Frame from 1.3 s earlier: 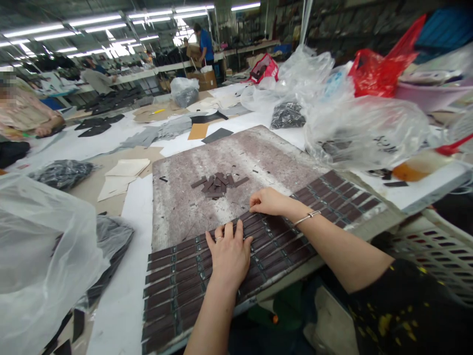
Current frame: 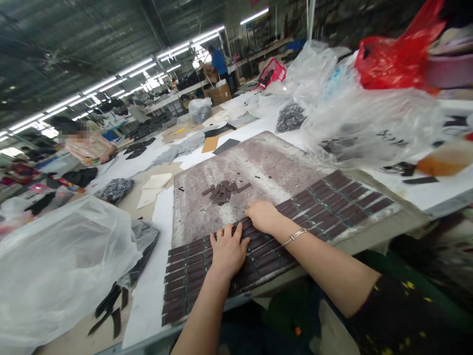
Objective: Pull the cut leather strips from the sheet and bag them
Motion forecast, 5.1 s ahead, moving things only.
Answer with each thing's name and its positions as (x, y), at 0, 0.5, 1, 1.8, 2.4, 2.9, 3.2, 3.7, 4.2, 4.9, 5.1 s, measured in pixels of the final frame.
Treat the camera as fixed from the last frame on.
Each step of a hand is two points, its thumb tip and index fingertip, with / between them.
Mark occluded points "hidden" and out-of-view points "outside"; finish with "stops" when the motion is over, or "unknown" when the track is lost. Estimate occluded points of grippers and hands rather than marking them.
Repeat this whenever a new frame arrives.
dark brown leather strip: hidden hidden (217, 199) (261, 210) (260, 211) (268, 208) (266, 210) (270, 208) (270, 208) hidden hidden
dark brown leather strip: hidden hidden hidden hidden hidden hidden hidden (224, 198) (221, 201) (270, 198) (273, 196)
left hand: (248, 239)/(242, 224) (222, 210)/(222, 208) (211, 198)/(209, 199) (250, 218)/(253, 213) (251, 222)/(259, 213) (251, 222)/(259, 213) (249, 219)/(256, 212) (223, 204)/(220, 205) (219, 207)/(214, 209) (267, 203)/(260, 202) (267, 194)/(263, 196)
right hand: (252, 215)/(252, 219) (251, 225)/(250, 227) (266, 194)/(258, 193) (267, 203)/(264, 204) (268, 204)/(265, 204) (281, 209)/(272, 212) (278, 209)/(272, 213) (278, 206)/(272, 208) (276, 199)/(272, 204) (273, 195)/(269, 195) (280, 197)/(275, 194)

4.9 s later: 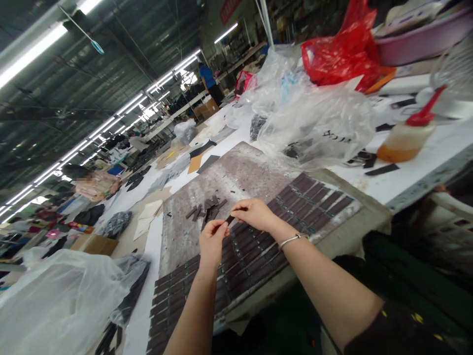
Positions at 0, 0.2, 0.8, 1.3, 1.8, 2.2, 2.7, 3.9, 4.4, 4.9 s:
dark brown leather strip: (229, 219) (231, 217) (231, 213) (249, 212) (249, 214) (249, 215) (252, 214) (250, 217) hidden hidden
dark brown leather strip: hidden hidden hidden hidden hidden hidden hidden (200, 221) (251, 202) (265, 200)
left hand: (228, 224)/(225, 223) (224, 216)/(227, 215) (229, 220)/(221, 215) (239, 228)/(245, 222) (239, 229)/(245, 220) (239, 231)/(246, 219) (240, 230)/(246, 219) (201, 224)/(199, 227) (247, 206)/(247, 206) (255, 214)/(259, 209)
right hand: (233, 214)/(230, 215) (238, 216)/(233, 214) (239, 213)/(234, 207) (257, 203)/(252, 204) (257, 207)/(253, 208) (257, 206)/(255, 210) (258, 208)/(254, 210) (259, 208)/(253, 210) (257, 195)/(254, 196) (273, 192)/(269, 191)

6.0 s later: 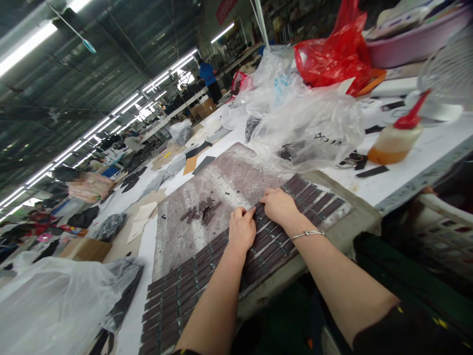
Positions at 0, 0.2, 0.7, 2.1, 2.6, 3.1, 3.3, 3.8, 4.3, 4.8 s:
dark brown leather strip: hidden hidden (206, 215) (263, 191) (272, 189) (272, 191) (272, 191) (272, 192) (269, 194) hidden
left hand: (250, 219)/(256, 208) (250, 217)/(255, 209) (210, 220)/(204, 217) (257, 204)/(257, 196) (269, 208)/(270, 199) (268, 208)/(271, 200) (270, 209)/(274, 199) (270, 210)/(275, 199) (219, 209)/(220, 201) (215, 210)/(214, 210)
right hand: (267, 203)/(263, 206) (267, 205)/(263, 207) (268, 205)/(262, 207) (272, 184)/(269, 179) (280, 181)/(279, 177) (279, 184)/(276, 180) (277, 185)/(274, 180) (277, 189)/(277, 192) (278, 193)/(275, 194) (278, 194)/(274, 194)

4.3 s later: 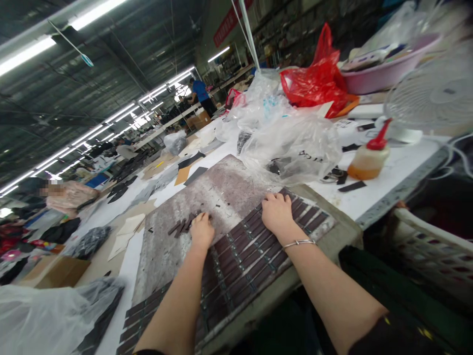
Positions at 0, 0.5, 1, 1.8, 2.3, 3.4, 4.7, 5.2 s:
dark brown leather strip: (202, 216) (206, 220) (258, 195) (268, 193) (280, 190) (272, 190) (270, 196) (275, 192)
left hand: (208, 223)/(209, 214) (204, 224)/(203, 224) (257, 200)/(255, 198) (264, 201)/(259, 198) (265, 209)/(270, 202) (268, 210)/(272, 197) (274, 210)/(276, 199) (272, 209)/(275, 198)
right hand: (266, 207)/(263, 208) (266, 208)/(262, 208) (265, 193)/(261, 190) (270, 199)/(263, 191) (288, 187)/(286, 180) (280, 185)/(277, 180) unknown

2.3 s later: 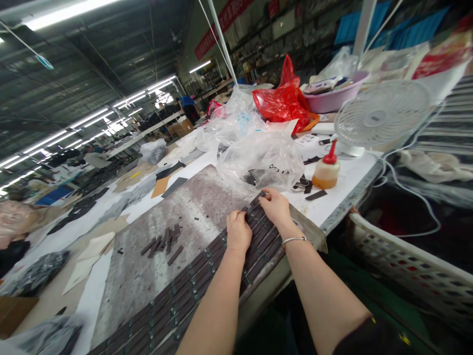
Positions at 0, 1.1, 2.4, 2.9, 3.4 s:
dark brown leather strip: (255, 201) (248, 201) (246, 208) (251, 203) (250, 203)

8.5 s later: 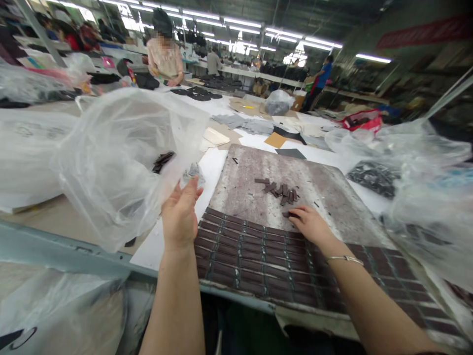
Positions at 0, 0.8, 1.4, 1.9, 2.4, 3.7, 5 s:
large translucent plastic bag: (133, 163) (118, 178) stops
dark brown leather strip: (291, 215) (233, 209) (217, 205) (215, 206) (214, 206) (217, 207) hidden
dark brown leather strip: hidden hidden hidden hidden hidden (284, 194) (219, 201)
left hand: (184, 177)/(168, 163) (231, 205)/(233, 205) (200, 202)/(204, 197) (204, 205)/(207, 203) (205, 206)/(209, 202) (208, 214)/(216, 207) (208, 213)/(217, 208)
right hand: (292, 216)/(289, 212) (241, 214)/(236, 211) (224, 205)/(223, 207) (222, 206)/(223, 209) (221, 207)/(222, 208) (283, 201)/(287, 198) (221, 199)/(223, 203)

